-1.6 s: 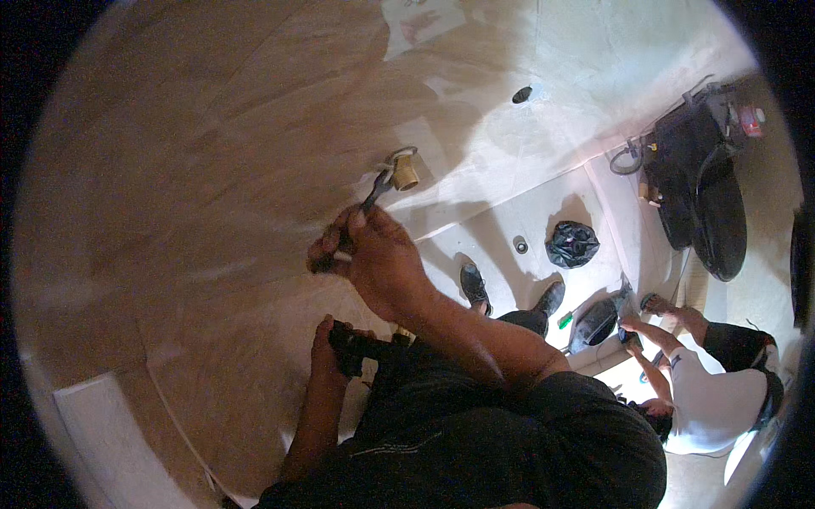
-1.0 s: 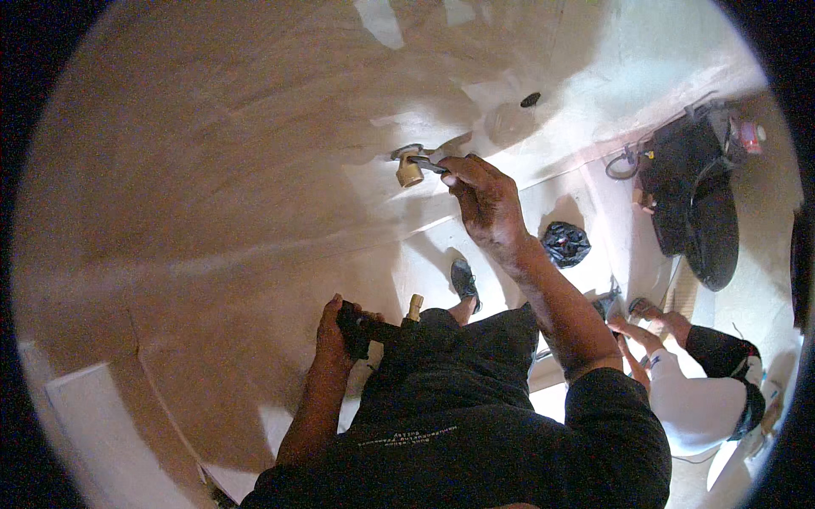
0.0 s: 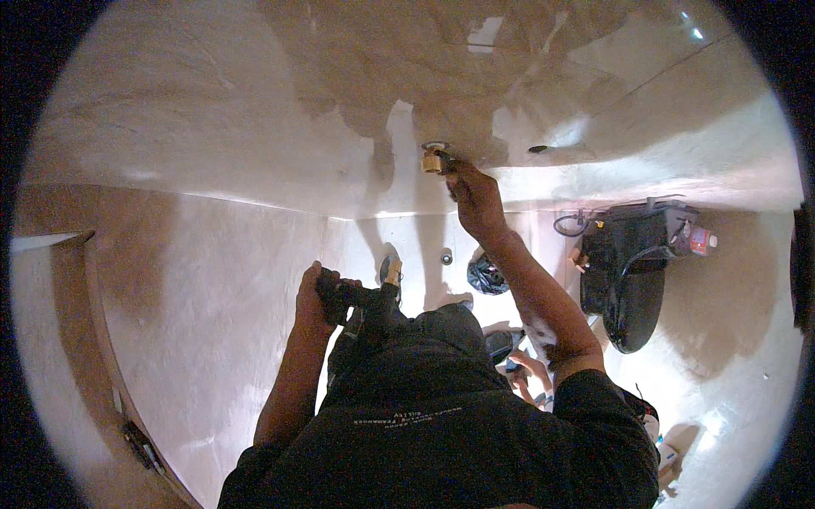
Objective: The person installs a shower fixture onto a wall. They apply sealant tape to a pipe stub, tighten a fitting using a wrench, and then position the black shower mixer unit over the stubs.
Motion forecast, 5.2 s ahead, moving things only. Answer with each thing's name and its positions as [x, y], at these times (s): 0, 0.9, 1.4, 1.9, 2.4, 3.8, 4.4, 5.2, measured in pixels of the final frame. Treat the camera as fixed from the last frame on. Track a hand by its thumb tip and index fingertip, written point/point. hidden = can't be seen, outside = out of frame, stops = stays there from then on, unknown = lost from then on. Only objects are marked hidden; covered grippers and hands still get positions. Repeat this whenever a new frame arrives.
open-end metal wrench: [452, 177] [480, 162] [493, 164] [429, 212] [439, 223] [549, 205] [548, 200] [493, 243]
black shower mixer: [358, 296] [360, 287] [354, 280] [341, 280] [333, 270] [477, 197] [478, 196] [413, 235]
left hand: [314, 263]/[328, 275] [315, 253]/[330, 263] [314, 240]/[328, 253] [309, 234]/[318, 246] [301, 226]/[312, 238] [413, 174]/[433, 173] [416, 171]/[436, 172] [360, 211]/[374, 215]
right hand: [452, 173]/[446, 171] [495, 175]/[500, 165] [520, 168]/[516, 164] [427, 218]/[416, 231] [430, 224]/[426, 226] [527, 218]/[536, 202] [526, 216]/[533, 201] [499, 253]/[491, 250]

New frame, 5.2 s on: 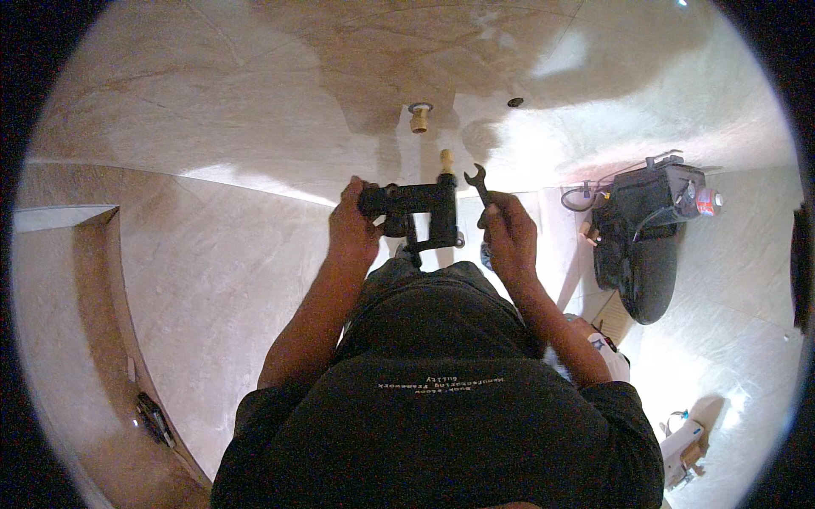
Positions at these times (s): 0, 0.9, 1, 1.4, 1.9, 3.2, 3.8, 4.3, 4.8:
open-end metal wrench: [484, 196] [377, 136] [376, 135] [379, 135] [366, 123] [395, 167] [372, 141] [409, 133] [452, 138]
black shower mixer: [410, 200] [314, 261] [310, 261] [309, 258] [291, 261] [307, 257] [301, 258] [308, 250] [317, 251]
brass offset pipe fitting: [419, 120] [417, 123] [415, 122] [406, 124] [385, 105] [391, 135] [397, 132] [412, 123] [432, 120]
left hand: [357, 181]/[372, 185] [281, 233]/[290, 240] [280, 232]/[289, 239] [285, 236]/[293, 244] [276, 233]/[286, 241] [281, 228]/[297, 239] [276, 227]/[292, 239] [284, 216]/[297, 229] [290, 211]/[304, 225]
right hand: [491, 204]/[484, 204] [380, 138]/[366, 131] [379, 136]/[364, 128] [380, 137]/[365, 136] [367, 127]/[360, 117] [390, 172]/[384, 182] [375, 144]/[353, 141] [406, 131]/[395, 135] [443, 141]/[450, 146]

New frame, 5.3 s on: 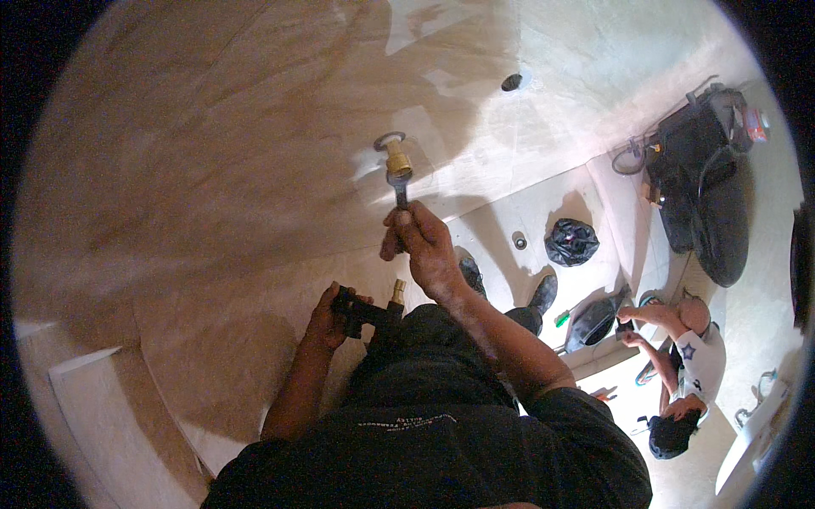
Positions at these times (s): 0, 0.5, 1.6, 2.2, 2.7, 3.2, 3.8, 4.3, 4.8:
open-end metal wrench: [402, 204] [473, 165] [357, 176] [358, 189] [359, 199] [335, 221] [482, 247] [576, 269] [577, 268]
black shower mixer: [368, 313] [413, 326] [424, 343] [419, 347] [417, 345] [406, 345] [461, 255] [481, 211] [474, 215]
brass offset pipe fitting: [397, 158] [422, 161] [400, 169] [391, 176] [422, 170] [401, 188] [397, 200] stops
left hand: [333, 282]/[352, 292] [362, 298]/[381, 303] [373, 324]/[400, 323] [370, 325]/[396, 324] [372, 331]/[391, 327] [363, 326]/[385, 324] [390, 241]/[409, 239] [404, 216]/[426, 203] [387, 222]/[419, 208]
right hand: [406, 213]/[395, 225] [502, 174]/[492, 158] [366, 161]/[344, 162] [280, 190]/[280, 192] [302, 244]/[285, 238] [267, 302]/[262, 284] [495, 271]/[515, 245] [541, 214]/[538, 189] [538, 207]/[530, 194]

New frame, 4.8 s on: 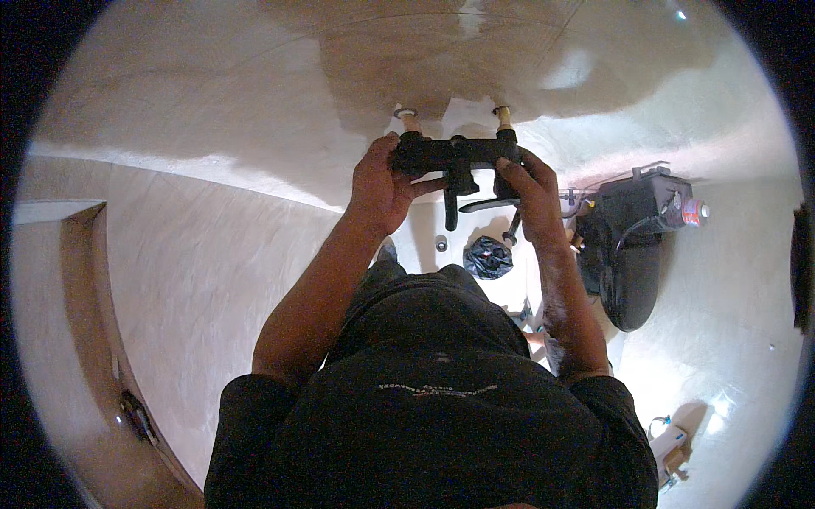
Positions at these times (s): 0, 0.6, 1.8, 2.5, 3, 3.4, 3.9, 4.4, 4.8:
open-end metal wrench: [517, 216] hidden [378, 168] [363, 130] [368, 127] [366, 120] [372, 124] [378, 136] [396, 141]
black shower mixer: [456, 154] [445, 175] [320, 255] [312, 259] [314, 255] [315, 259] [306, 268] stops
brass offset pipe fitting: [410, 122] [410, 122] [410, 122] [416, 116] [416, 111] [416, 108] [416, 106] [411, 113] [415, 118]
left hand: [391, 135]/[418, 136] [397, 151]/[412, 160] [287, 230]/[295, 238] [282, 231]/[289, 239] [285, 227]/[293, 237] [287, 229]/[296, 239] [280, 238]/[289, 249] [274, 239]/[283, 250] [279, 235]/[290, 247]
right hand: [503, 162]/[497, 157] [488, 186]/[490, 176] [369, 186]/[365, 184] [356, 138]/[350, 132] [359, 134]/[354, 128] [360, 119]/[352, 115] [370, 126]/[365, 122] [363, 139]/[358, 143] [384, 142]/[381, 145]

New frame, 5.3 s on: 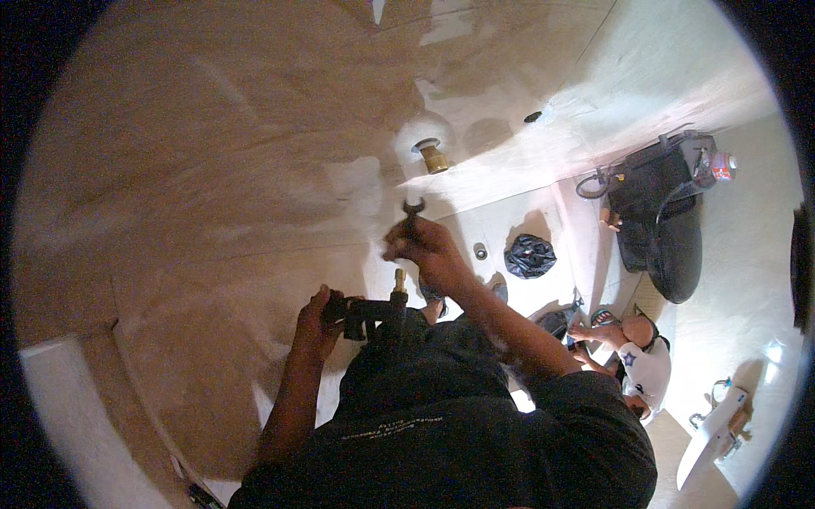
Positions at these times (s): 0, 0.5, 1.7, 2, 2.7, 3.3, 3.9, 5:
open-end metal wrench: [411, 227] [582, 219] [563, 151] stops
black shower mixer: [365, 310] [502, 224] [489, 178] stops
left hand: [322, 287]/[336, 294] [426, 200]/[446, 205] [407, 178]/[437, 169] [413, 172]/[441, 164] [415, 164]/[428, 158] [413, 166]/[438, 163] [415, 166]/[432, 161] [420, 168]/[432, 166]
right hand: [401, 239]/[397, 235] [543, 237]/[551, 222] [545, 163]/[535, 162] stops

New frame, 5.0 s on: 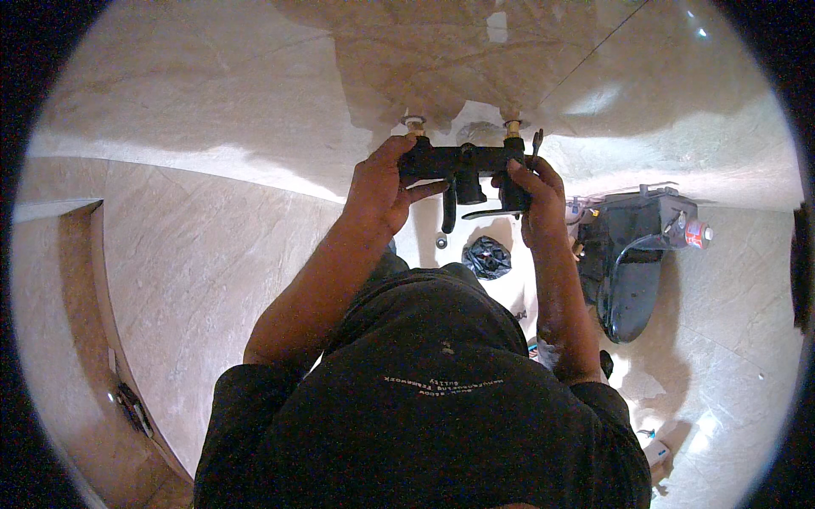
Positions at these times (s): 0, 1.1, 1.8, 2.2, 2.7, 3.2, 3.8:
open-end metal wrench: [535, 155] [523, 186] [408, 158] [395, 141] [407, 144] [405, 154] [530, 215]
black shower mixer: [465, 162] [462, 193] [322, 252] [302, 265] [297, 264] [310, 252] [465, 194]
left hand: [408, 137]/[419, 139] [418, 169]/[429, 174] [287, 244]/[302, 247] [259, 257]/[279, 262] [254, 255]/[271, 258] [267, 242]/[287, 247] [412, 168]/[426, 175]
right hand: [513, 165]/[508, 162] [505, 198]/[506, 195] [406, 158]/[404, 157] [394, 140]/[384, 132] [400, 142]/[394, 147] [403, 152]/[400, 157] [502, 210]/[496, 208]

